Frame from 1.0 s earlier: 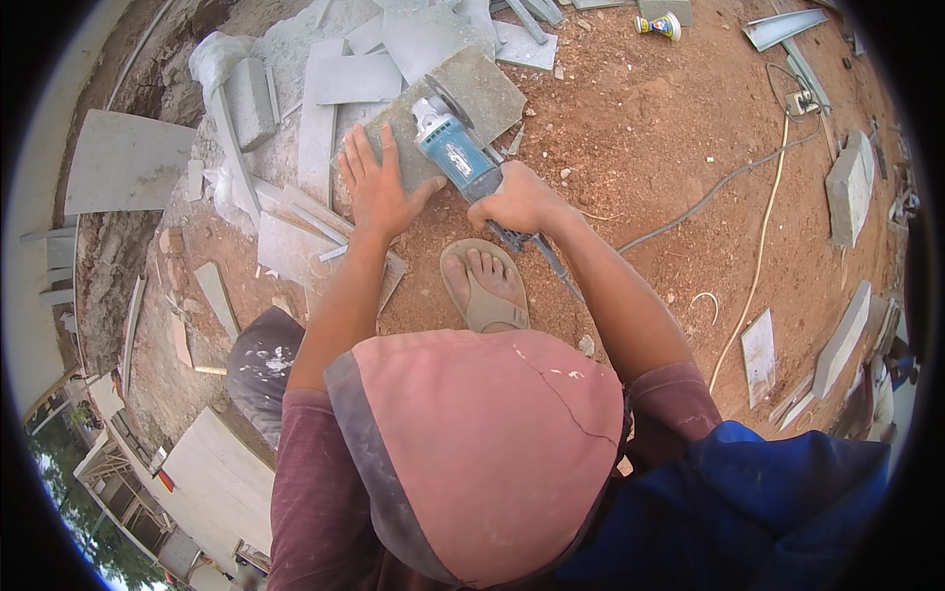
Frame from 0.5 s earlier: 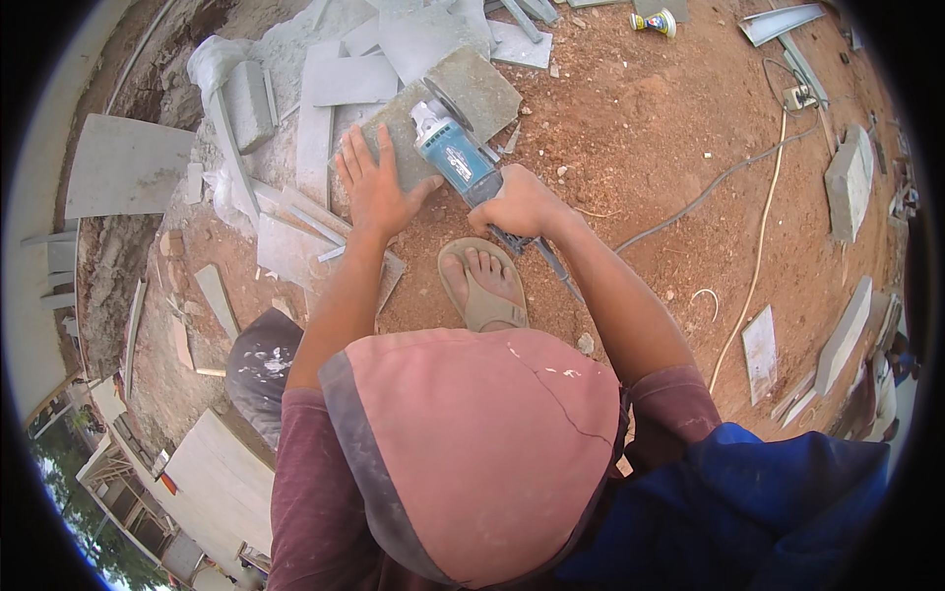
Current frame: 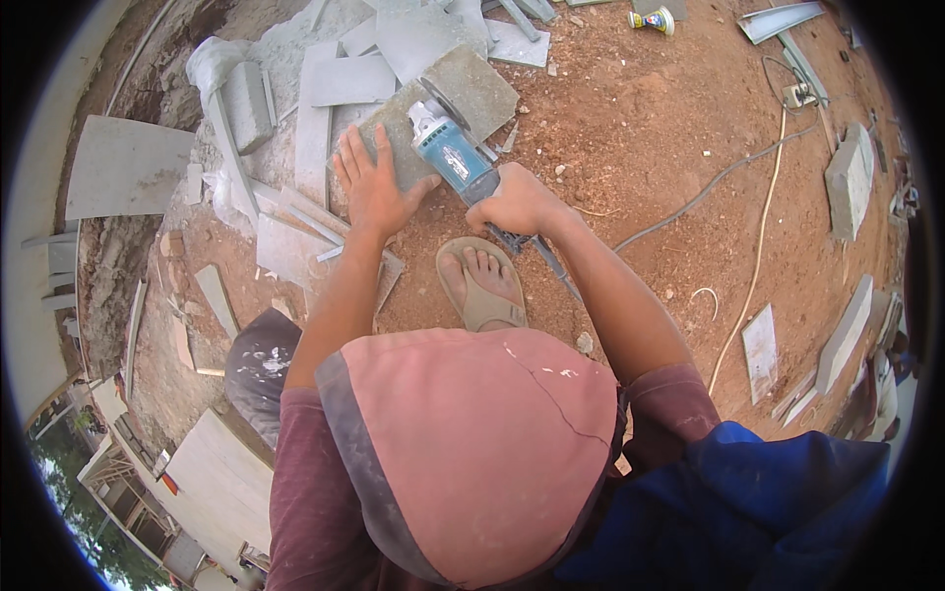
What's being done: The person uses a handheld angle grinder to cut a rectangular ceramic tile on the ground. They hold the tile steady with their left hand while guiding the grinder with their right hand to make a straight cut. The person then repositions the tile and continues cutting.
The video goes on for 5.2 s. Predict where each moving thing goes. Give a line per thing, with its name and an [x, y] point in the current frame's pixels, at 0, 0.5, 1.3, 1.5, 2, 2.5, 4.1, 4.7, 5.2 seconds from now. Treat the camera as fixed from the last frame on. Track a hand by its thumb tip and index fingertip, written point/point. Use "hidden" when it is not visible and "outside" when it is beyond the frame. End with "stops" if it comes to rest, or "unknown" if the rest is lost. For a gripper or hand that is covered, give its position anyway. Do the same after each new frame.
teal angle grinder: [455, 155] [460, 160] [456, 159] [455, 159] [458, 157] [459, 159] [464, 165] stops

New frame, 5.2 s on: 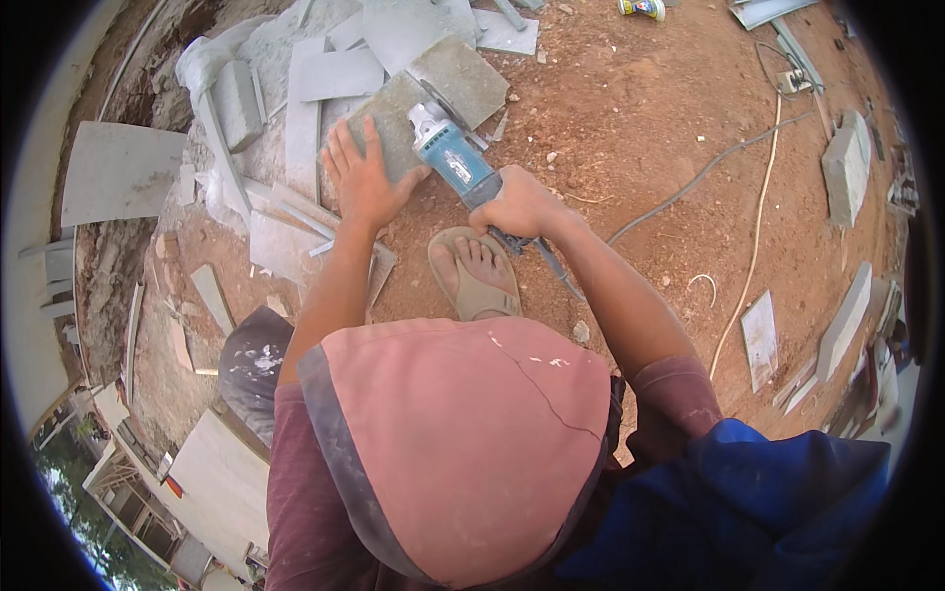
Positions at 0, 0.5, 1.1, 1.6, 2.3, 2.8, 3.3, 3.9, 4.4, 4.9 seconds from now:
teal angle grinder: [456, 158] [457, 159] [458, 159] [460, 160] [481, 171] [580, 97] [565, 97] [562, 102] [616, 102] [571, 96]
right hand: [482, 225]/[497, 213] [484, 225]/[501, 208] [484, 225]/[501, 206] [485, 227]/[502, 212] [497, 242]/[508, 217] [556, 162]/[565, 152] [523, 146]/[538, 138] [524, 150]/[540, 140] [587, 143]/[625, 144] [558, 139]/[603, 134]

